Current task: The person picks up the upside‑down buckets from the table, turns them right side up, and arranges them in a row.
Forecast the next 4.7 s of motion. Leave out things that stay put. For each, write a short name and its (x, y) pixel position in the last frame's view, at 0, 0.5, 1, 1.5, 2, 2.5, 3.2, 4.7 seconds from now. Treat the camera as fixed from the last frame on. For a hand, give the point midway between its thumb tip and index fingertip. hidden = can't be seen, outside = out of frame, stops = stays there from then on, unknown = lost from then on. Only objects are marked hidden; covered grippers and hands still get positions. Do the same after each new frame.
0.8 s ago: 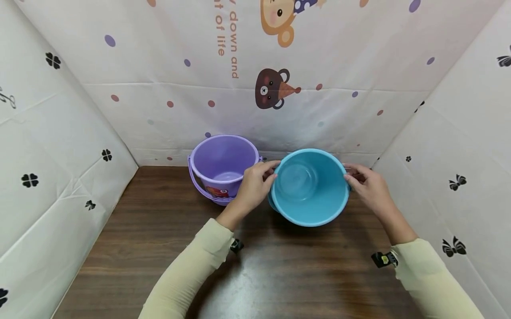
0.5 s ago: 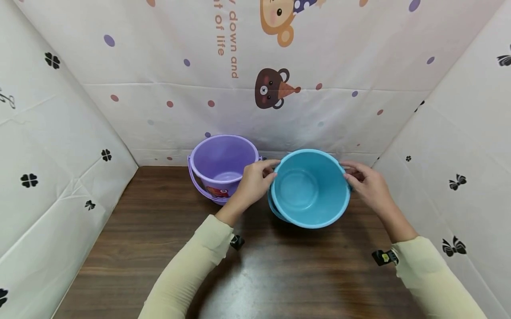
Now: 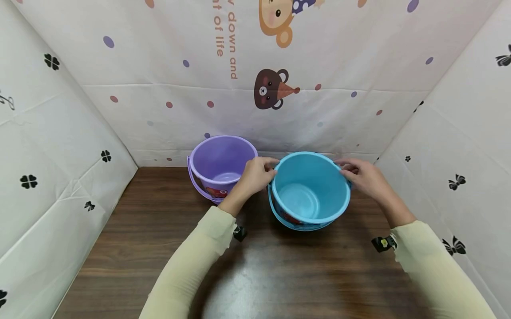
blue plastic bucket: (309, 191) (308, 192) (308, 192) (309, 192) (308, 189) (307, 182) (307, 175) (306, 170)
left hand: (281, 166) (280, 165) (284, 168) (288, 184) (287, 183) (287, 175) (289, 169) (289, 161)
right hand: (341, 167) (338, 166) (341, 167) (343, 186) (340, 186) (339, 179) (338, 171) (334, 164)

